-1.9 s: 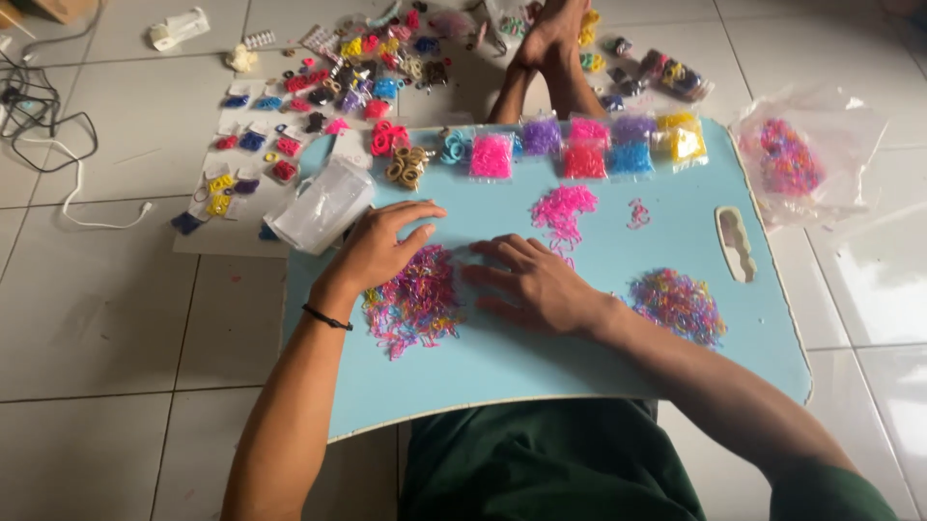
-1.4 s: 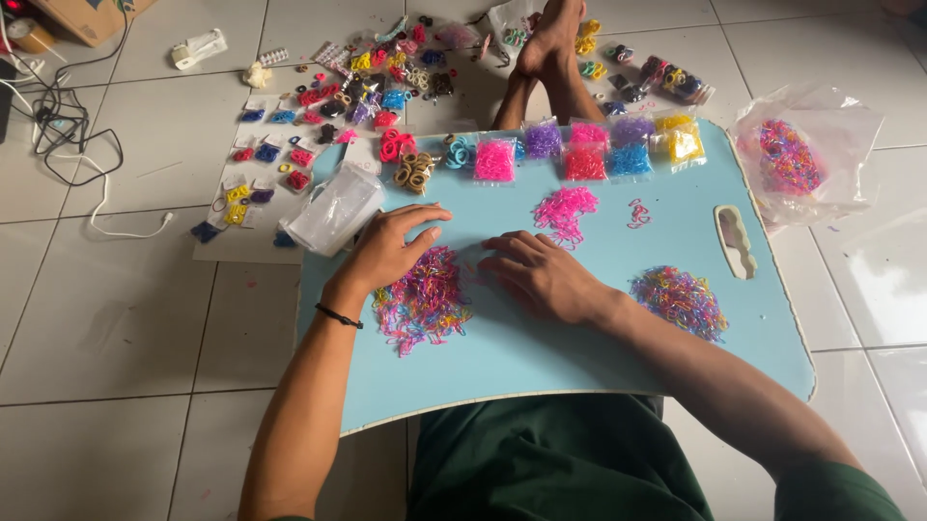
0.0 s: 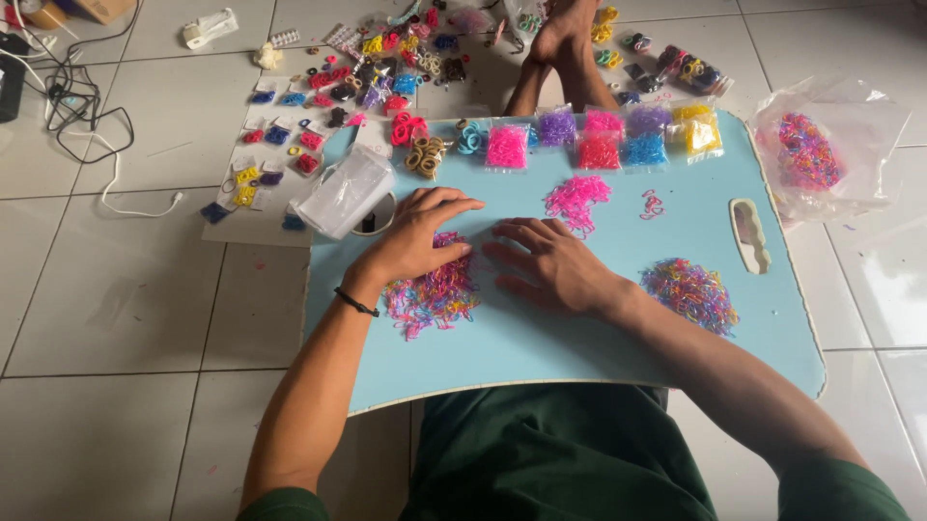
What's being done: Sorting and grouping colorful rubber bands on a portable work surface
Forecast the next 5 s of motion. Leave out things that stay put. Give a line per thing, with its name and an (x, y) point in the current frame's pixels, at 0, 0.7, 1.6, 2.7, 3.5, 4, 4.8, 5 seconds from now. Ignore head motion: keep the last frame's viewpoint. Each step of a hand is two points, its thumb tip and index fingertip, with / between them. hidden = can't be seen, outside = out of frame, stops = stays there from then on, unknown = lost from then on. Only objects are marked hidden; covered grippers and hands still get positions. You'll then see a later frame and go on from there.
few pink rubber bands: hidden hidden hidden (474, 263) (481, 271) (505, 275) stops
left hand: (465, 250)/(479, 208) (458, 252)/(477, 215) (460, 245)/(477, 219) (465, 243)/(480, 216) (471, 260)/(481, 217) (469, 262)/(480, 219) (466, 258)/(490, 246) (468, 261)/(487, 263)
right hand: (497, 282)/(492, 252) (489, 289)/(482, 254) (600, 191)/(570, 173) (510, 285)/(481, 273) (505, 289)/(485, 278) (524, 275)/(503, 264) (621, 195)/(598, 198) (742, 184)/(715, 172)

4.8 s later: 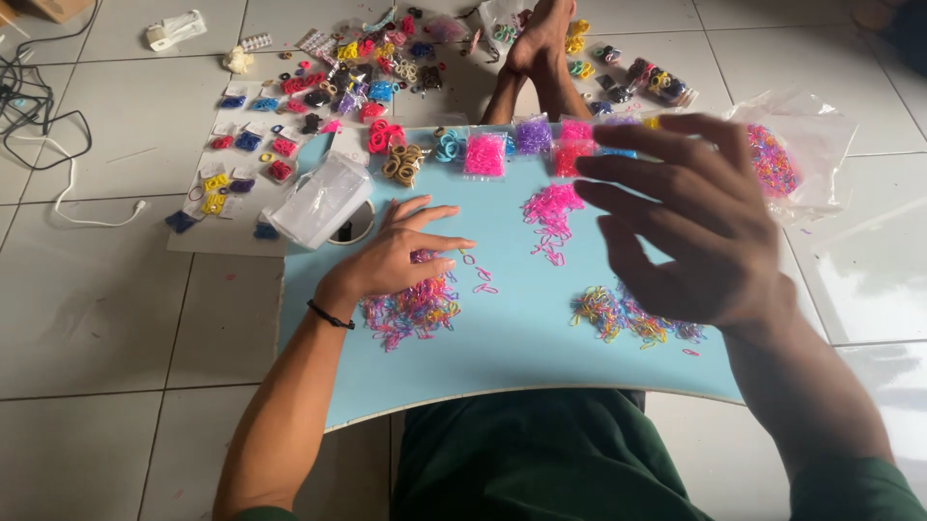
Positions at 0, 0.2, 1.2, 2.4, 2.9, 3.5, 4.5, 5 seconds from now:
left hand: (446, 265)/(470, 252) (448, 268)/(467, 269) (452, 271)/(453, 267) (445, 252)/(436, 244) (445, 252)/(436, 241) (443, 252)/(437, 239) (438, 252)/(436, 238) (429, 230)/(444, 221)
right hand: (602, 200)/(579, 203) (719, 190)/(693, 178) (643, 72)/(638, 29) (534, 224)/(535, 223) (558, 230)/(548, 226) (567, 255)/(555, 256) (588, 80)/outside (483, 269)/(458, 249)

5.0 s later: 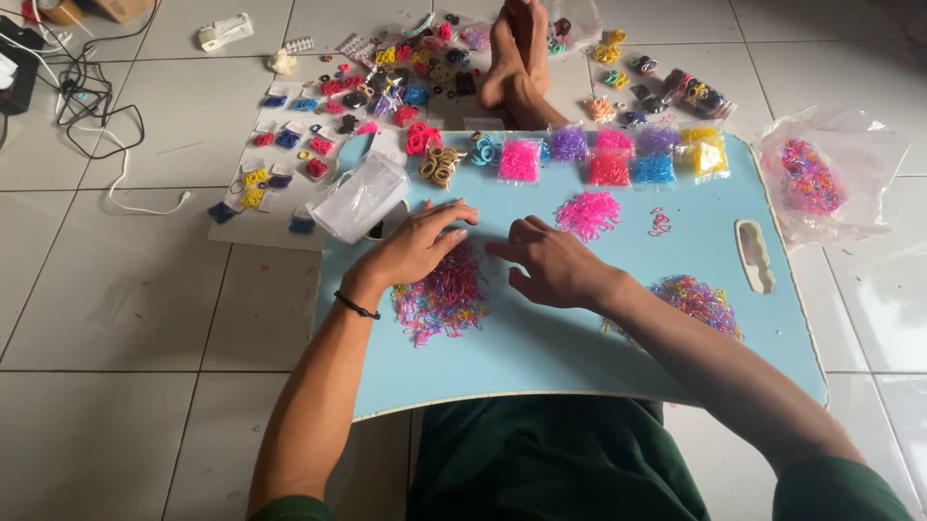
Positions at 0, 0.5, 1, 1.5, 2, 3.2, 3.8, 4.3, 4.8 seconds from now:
pile of multicolored rubber bands: (440, 292) (440, 292) (440, 292) (440, 292) (440, 292) (446, 302) (445, 309) stops
small bunch of mixed rubber bands: (485, 258) (495, 275) (495, 273) (495, 273) (495, 273) (507, 293) (517, 296) stops
left hand: (464, 232)/(478, 224) (463, 234)/(480, 224) (460, 232)/(476, 217) (459, 239)/(477, 219) (459, 237)/(476, 217) (490, 261)/(494, 222) (495, 288)/(505, 236) stops
right hand: (514, 273)/(490, 252) (529, 279)/(503, 272) (535, 269)/(510, 265) (517, 272)/(491, 264) (528, 257)/(497, 258) (559, 295)/(519, 288) (559, 295)/(528, 290) (561, 291)/(527, 284) (569, 270)/(547, 262)

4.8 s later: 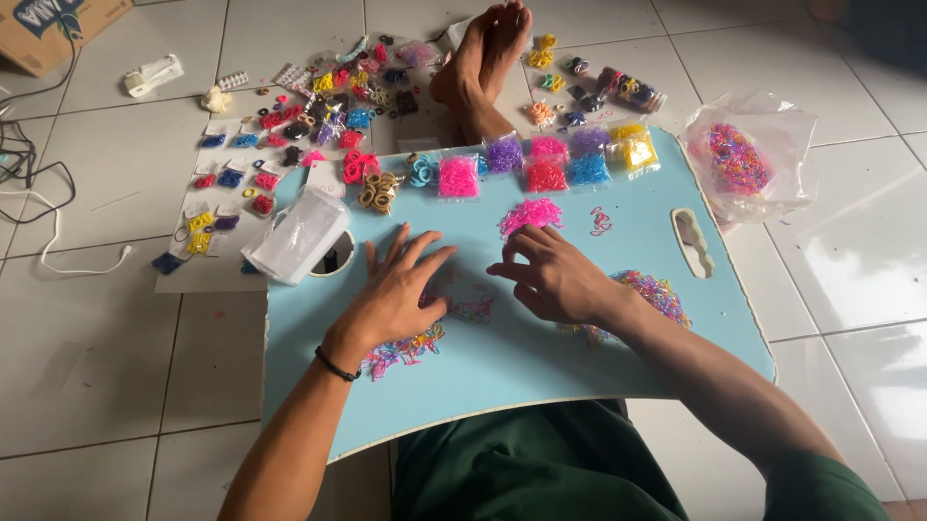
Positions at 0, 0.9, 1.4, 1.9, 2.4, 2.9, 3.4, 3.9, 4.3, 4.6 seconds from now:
right hand: (517, 279)/(494, 274) (663, 158)/(637, 133) (547, 210)/(523, 172) (528, 243)/(504, 213) (516, 255)/(495, 227) (526, 249)/(502, 215) (508, 308)/(484, 303) (501, 298)/(480, 297) (506, 314)/(483, 314) (499, 309)/(479, 308)

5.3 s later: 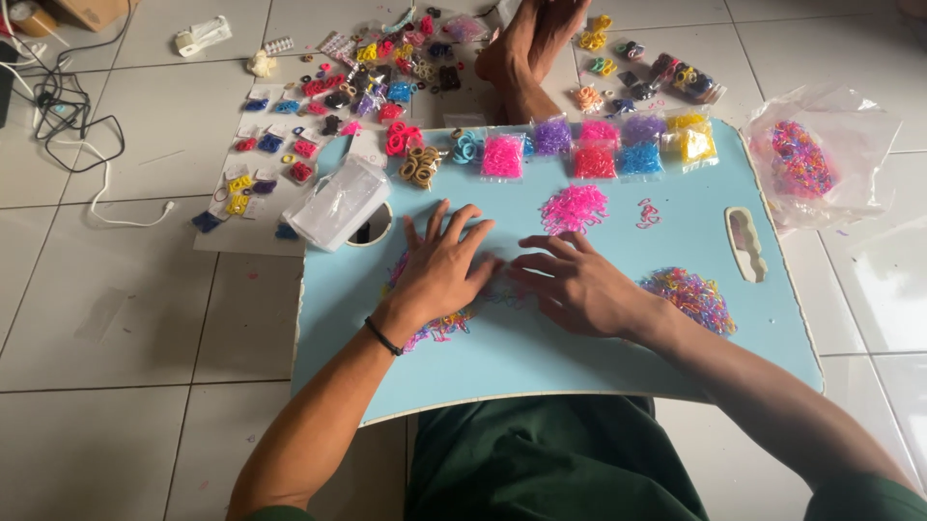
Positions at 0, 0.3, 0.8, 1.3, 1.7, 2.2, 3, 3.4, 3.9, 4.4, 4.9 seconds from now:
small bunch of mixed rubber bands: (510, 287) (517, 294) stops
left hand: (492, 263)/(492, 227) (486, 251)/(488, 226) (480, 254)/(484, 225) (482, 257)/(485, 226) (501, 297)/(489, 228) (487, 256)/(491, 226) (473, 253)/(487, 227) (481, 261)/(487, 232) (479, 259)/(488, 233) (480, 263)/(487, 233) (495, 277)/(491, 238)
right hand: (538, 292)/(516, 286) (558, 279)/(531, 266) (562, 279)/(531, 262) (558, 269)/(535, 256) (585, 233)/(566, 197) (543, 267)/(525, 239) (485, 330)/(481, 281) (540, 279)/(536, 269) (544, 304)/(526, 300) (600, 288)/(612, 260) (553, 311)/(547, 315)

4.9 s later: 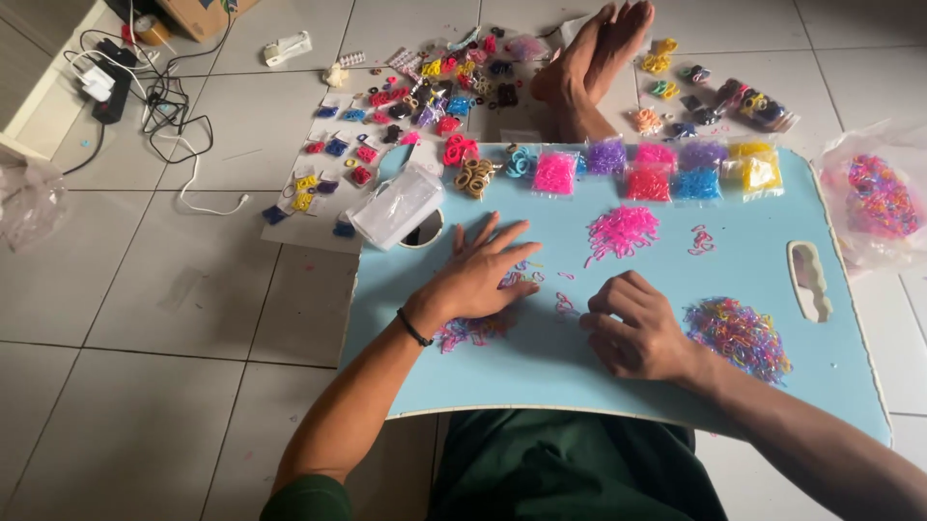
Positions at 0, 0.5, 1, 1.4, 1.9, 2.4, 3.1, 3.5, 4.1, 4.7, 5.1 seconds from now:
pile of multicolored rubber bands: (477, 311) (472, 287) (478, 296) (475, 306) (474, 307) (474, 287) (473, 290) (474, 291) (477, 304) stops
small bunch of mixed rubber bands: (565, 305) (554, 296) (544, 288) (536, 282) (541, 280) hidden hidden hidden hidden hidden hidden
left hand: (536, 287)/(536, 249) (554, 351)/(584, 347) (525, 299)/(528, 297) (517, 273)/(528, 265) (523, 283)/(538, 269) (544, 315)/(559, 299) (543, 306)/(553, 302) (535, 287)/(545, 293) (529, 279)/(537, 282) (499, 265)/(521, 266) (491, 259)/(512, 261)
right hand: (592, 324)/(586, 328) (621, 288)/(607, 297) (622, 277)/(611, 287) (615, 275)/(604, 282) (652, 284)/(624, 266) (621, 264)/(609, 218) (632, 268)/(617, 227) (683, 245)/(658, 219) (579, 295)/(616, 305) (589, 288)/(571, 273) (563, 332)/(529, 312)

